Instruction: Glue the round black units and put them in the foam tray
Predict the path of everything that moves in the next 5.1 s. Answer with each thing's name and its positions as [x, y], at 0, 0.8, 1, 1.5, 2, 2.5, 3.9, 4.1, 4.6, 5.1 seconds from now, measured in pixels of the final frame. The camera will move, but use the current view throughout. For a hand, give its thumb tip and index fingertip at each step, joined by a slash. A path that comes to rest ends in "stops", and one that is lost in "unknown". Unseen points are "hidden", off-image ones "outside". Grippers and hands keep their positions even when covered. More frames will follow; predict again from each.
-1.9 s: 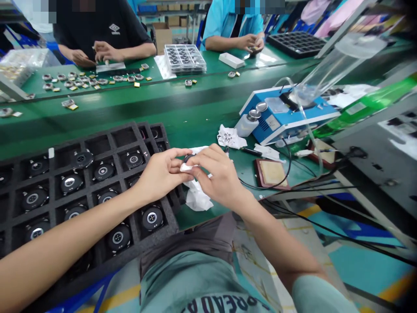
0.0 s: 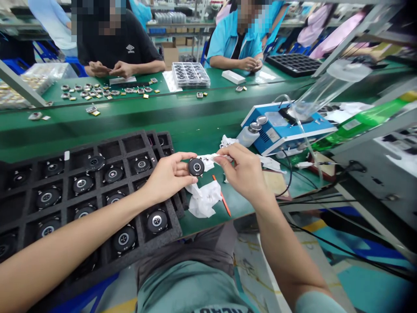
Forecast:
small folded white wipe: [212, 157] [212, 174] [211, 162] [207, 173] [191, 168] [214, 164] [213, 164] [202, 169] [211, 157] [196, 169]
right hand: [214, 157]/[213, 160] [210, 169]/[212, 173] [212, 161]/[213, 164] [209, 175]/[210, 178] [197, 167]/[193, 171] [216, 163]/[216, 167] [216, 164]/[217, 168] [204, 168]/[203, 171] [212, 158]/[213, 161] [199, 169]/[200, 172]

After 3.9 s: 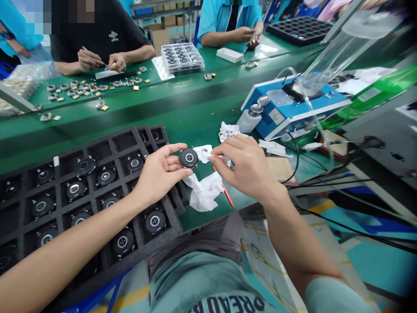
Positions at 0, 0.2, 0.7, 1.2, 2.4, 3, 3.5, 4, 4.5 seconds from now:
small folded white wipe: [209, 156] [197, 163] [207, 149] [190, 165] [208, 164] [193, 170] [215, 158] [189, 154] [192, 162]
right hand: [212, 157]/[214, 161] [199, 163]/[199, 166] [208, 150]/[209, 154] [194, 164]/[196, 167] [211, 165]/[212, 168] [196, 164]/[196, 168] [217, 157]/[217, 161] [193, 157]/[194, 162] [192, 159]/[192, 164]

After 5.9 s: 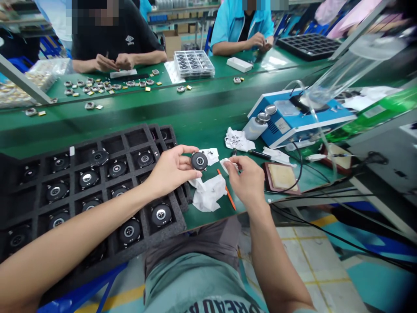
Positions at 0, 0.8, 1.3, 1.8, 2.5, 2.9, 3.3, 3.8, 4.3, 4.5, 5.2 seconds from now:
round black watch unit: [199, 161] [96, 132] [12, 216] [19, 216] hidden hidden hidden hidden hidden hidden hidden
round black watch unit: [98, 156] [98, 156] [98, 156] [98, 156] [97, 156] [96, 157] [78, 144] [205, 159] [205, 168] [205, 169] [201, 174]
small folded white wipe: [225, 163] [234, 180] [239, 186] [247, 188] [230, 167] [202, 169] [202, 169] [202, 169] hidden hidden hidden
white wipe with black smudges: [211, 156] [211, 156] [211, 156] [211, 156] [211, 156] [211, 156] [203, 155] [225, 158] [226, 154] [216, 152] [206, 162]
left hand: [203, 176]/[198, 153] [102, 146]/[96, 119] [28, 220]/[16, 201] [5, 230]/outside [101, 167]/[98, 149] [99, 168]/[97, 152] [90, 153]/[81, 133] [213, 176]/[206, 149] [211, 185]/[206, 159] [211, 185]/[206, 161] [209, 188]/[207, 169]
right hand: [225, 163]/[225, 166] [234, 182]/[238, 184] [239, 187]/[243, 189] [245, 188]/[249, 192] [233, 165]/[228, 167] [215, 151]/[212, 150] [213, 151]/[214, 151] [241, 148]/[235, 144] [239, 145]/[232, 142] [227, 151]/[222, 145] [216, 175]/[204, 174]

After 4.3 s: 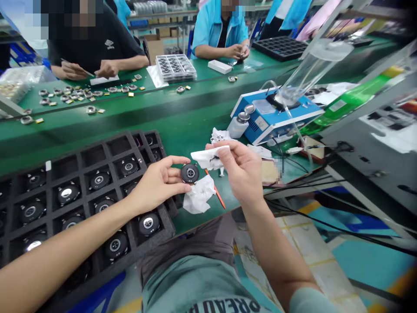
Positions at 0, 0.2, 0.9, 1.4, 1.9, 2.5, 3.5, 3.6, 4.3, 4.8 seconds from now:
round black watch unit: [190, 173] [190, 174] [186, 180] [185, 174] [186, 171] [188, 174] [185, 176] [185, 176] [184, 167] [170, 152]
white wipe with black smudges: [210, 157] [199, 155] [188, 167] [192, 173] [205, 163] [197, 162] [183, 180] [184, 182] [209, 145] [189, 156]
left hand: [196, 190]/[190, 164] [196, 190]/[191, 165] [194, 193]/[192, 173] [193, 189]/[187, 165] [193, 186]/[186, 163] [195, 190]/[189, 166] [196, 195]/[193, 174] [194, 194]/[193, 172] [189, 182]/[183, 156] [181, 165]/[168, 144]
right hand: [219, 149]/[213, 146] [208, 155]/[203, 150] [200, 179]/[188, 179] [206, 183]/[200, 187] [221, 151]/[216, 153] [210, 168]/[205, 162] [201, 169]/[199, 174] [203, 169]/[201, 174] [218, 138]/[213, 145] [190, 172]/[193, 170]

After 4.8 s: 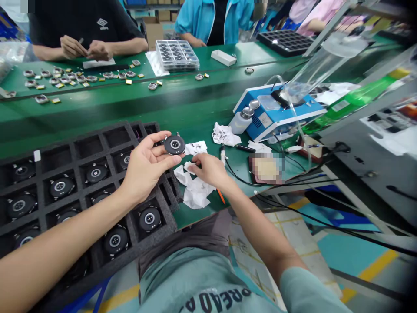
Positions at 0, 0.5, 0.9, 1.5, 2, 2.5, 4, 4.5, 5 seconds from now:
round black watch unit: [175, 144] [186, 156] [188, 164] [189, 165] [186, 163] [185, 162] [189, 164] [187, 172] [192, 171]
small folded white wipe: [190, 166] [210, 154] [192, 166] [196, 166] [190, 169] [191, 166] [197, 152] [187, 167] [193, 164]
left hand: [187, 159]/[172, 135] [194, 175]/[185, 148] [195, 180]/[190, 154] [194, 181]/[190, 156] [194, 180]/[190, 156] [194, 181]/[188, 155] [199, 184]/[185, 157] [196, 185]/[192, 163] [196, 187]/[195, 165]
right hand: [191, 167]/[194, 165] [212, 155]/[211, 159] [190, 167]/[192, 169] [198, 166]/[200, 170] [191, 166]/[190, 171] [194, 165]/[193, 168] [199, 155]/[200, 163] [192, 161]/[189, 165] [192, 162]/[190, 166]

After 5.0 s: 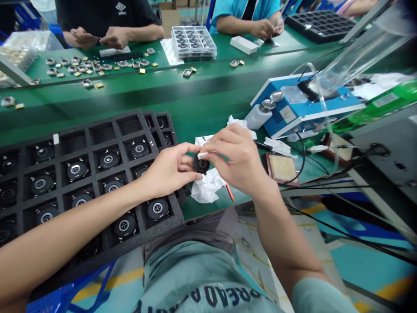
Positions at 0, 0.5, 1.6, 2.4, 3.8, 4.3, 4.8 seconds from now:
small folded white wipe: [203, 156] [197, 166] [225, 146] [224, 159] [211, 165] [213, 153] [210, 162]
left hand: [205, 179]/[206, 156] [204, 177]/[203, 152] [209, 174]/[201, 147] [209, 181]/[204, 151] [209, 178]/[203, 150] [208, 177]/[199, 150] [208, 176]/[199, 148]
right hand: [202, 153]/[199, 157] [201, 162]/[198, 166] [222, 145]/[222, 149] [221, 158]/[222, 162] [211, 163]/[211, 167] [210, 154]/[210, 160] [213, 160]/[213, 164]

